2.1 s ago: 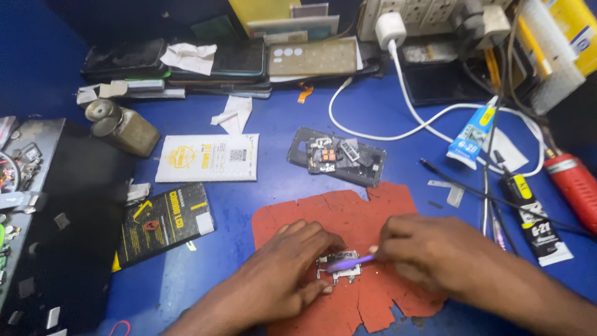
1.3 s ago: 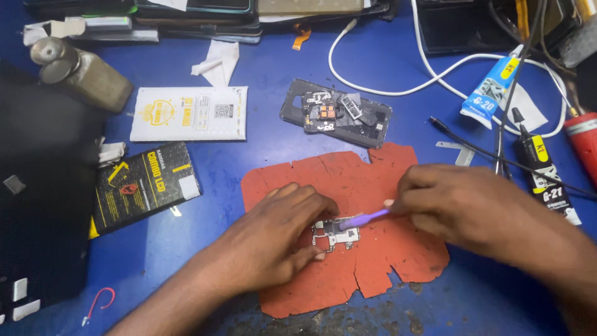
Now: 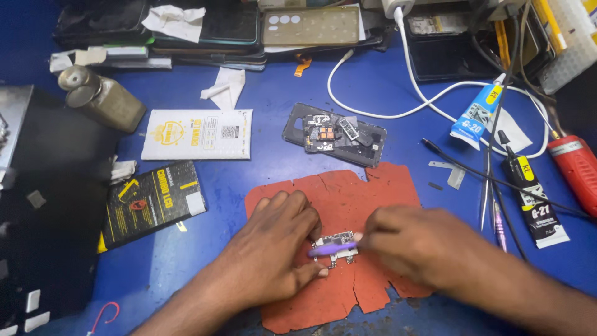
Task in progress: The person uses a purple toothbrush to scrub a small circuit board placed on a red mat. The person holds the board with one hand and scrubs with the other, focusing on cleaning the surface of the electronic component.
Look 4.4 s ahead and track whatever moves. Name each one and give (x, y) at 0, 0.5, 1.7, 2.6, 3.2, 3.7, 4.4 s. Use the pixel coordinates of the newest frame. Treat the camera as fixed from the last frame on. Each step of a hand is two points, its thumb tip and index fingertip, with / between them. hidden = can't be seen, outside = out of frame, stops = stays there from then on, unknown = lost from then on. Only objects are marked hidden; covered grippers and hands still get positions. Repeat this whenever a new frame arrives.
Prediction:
purple toothbrush: (347, 246) (370, 232) (372, 228) (371, 229) (366, 233) (344, 242) (364, 236)
right hand: (394, 254)/(375, 241) (392, 248)/(369, 233) (396, 245)/(377, 229) (400, 245)/(375, 232) (391, 251)/(368, 235) (389, 253)/(375, 243) (397, 253)/(378, 240)

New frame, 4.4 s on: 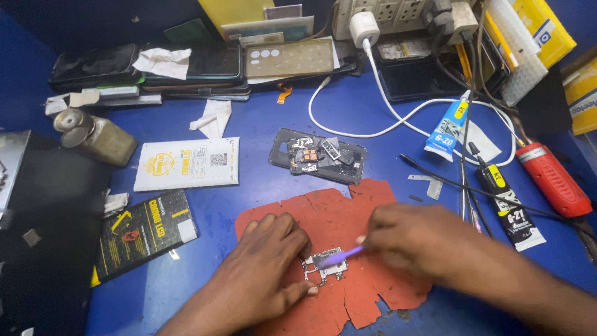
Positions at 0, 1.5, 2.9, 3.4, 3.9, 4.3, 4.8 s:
purple toothbrush: (353, 252) (344, 256) (338, 260) (356, 246) (341, 262) (361, 247) (334, 263)
right hand: (385, 266)/(366, 255) (380, 262)/(361, 252) (380, 267)/(366, 256) (381, 261)/(360, 247) (385, 270)/(369, 257) (384, 260)/(362, 248) (371, 268)/(361, 258)

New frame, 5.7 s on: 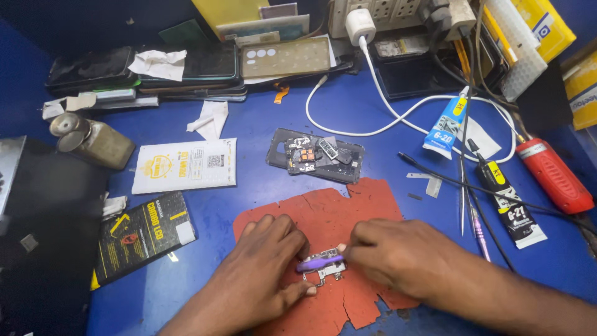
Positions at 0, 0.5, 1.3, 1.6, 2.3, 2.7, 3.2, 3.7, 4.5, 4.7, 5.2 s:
purple toothbrush: (334, 259) (351, 249) (372, 227) (363, 235) (354, 247) (354, 245) (352, 256) (346, 273) (358, 240) (349, 261) (353, 251)
small circuit board: (323, 267) (324, 267) (331, 270) (335, 279) stops
left hand: (312, 292)/(300, 258) (312, 294)/(301, 257) (318, 281)/(315, 241) (317, 299)/(330, 254) (304, 282)/(332, 233) (307, 283)/(335, 233) (310, 282)/(341, 236) (304, 283)/(333, 220) (307, 285)/(333, 228) (304, 283)/(330, 230) (307, 285)/(331, 233)
right hand: (370, 261)/(360, 252) (377, 263)/(356, 251) (398, 207)/(384, 209) (380, 226)/(373, 221) (378, 241)/(366, 239) (383, 234)/(371, 235) (382, 242)/(370, 244) (376, 250)/(369, 252) (375, 232)/(370, 232) (376, 249)/(365, 245) (385, 238)/(370, 237)

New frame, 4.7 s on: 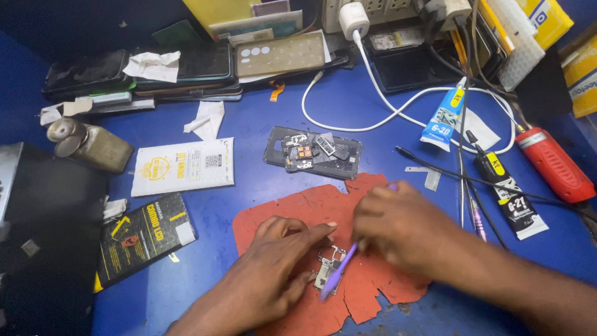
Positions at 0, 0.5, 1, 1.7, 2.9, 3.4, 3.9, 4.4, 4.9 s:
purple toothbrush: (348, 257) (353, 246) (358, 240) (358, 232) (357, 232) (346, 261) (355, 238) (361, 241) (351, 259)
right hand: (375, 243)/(364, 239) (384, 232)/(369, 231) (379, 230)/(368, 232) (383, 223)/(371, 226) (386, 222)/(370, 227) (379, 243)/(368, 242) (387, 230)/(374, 230) (380, 238)/(374, 232) (383, 239)/(371, 239)

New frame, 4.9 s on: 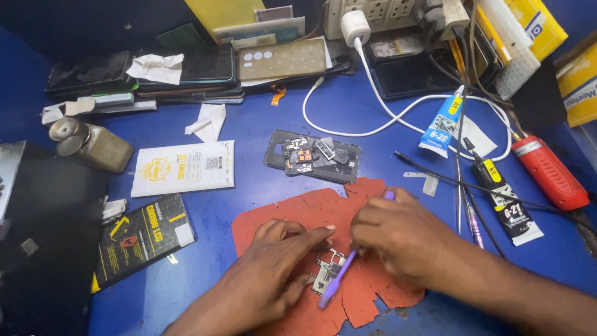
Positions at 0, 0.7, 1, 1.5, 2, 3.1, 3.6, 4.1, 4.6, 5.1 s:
purple toothbrush: (348, 261) (346, 255) (345, 254) (348, 244) (354, 238) (350, 252) (357, 237) (348, 258) (350, 246) (354, 246)
right hand: (380, 241)/(368, 242) (379, 245)/(362, 239) (374, 236)/(363, 234) (380, 236)/(366, 233) (378, 232)/(367, 229) (380, 234)/(371, 233) (379, 225)/(374, 221) (380, 244)/(366, 239) (379, 241)/(364, 232) (373, 239)/(362, 232)

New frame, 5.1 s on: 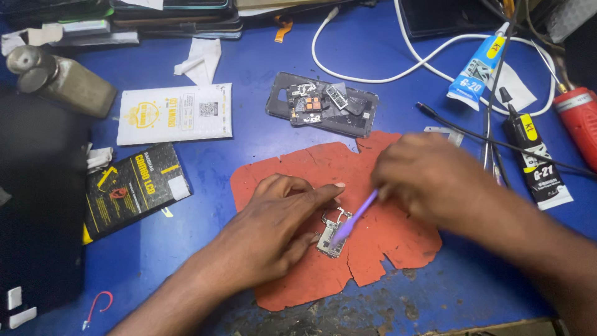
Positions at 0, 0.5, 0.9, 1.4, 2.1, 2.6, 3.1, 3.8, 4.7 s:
purple toothbrush: (365, 206) (354, 218) (354, 224) (362, 199) (354, 222) (370, 191) (354, 224) (364, 209) (357, 222)
right hand: (387, 199)/(376, 191) (400, 200)/(374, 195) (398, 205)/(374, 198) (401, 195)/(379, 184) (395, 203)/(373, 195) (393, 184)/(385, 180) (394, 204)/(367, 193) (388, 204)/(378, 192) (403, 202)/(377, 198)

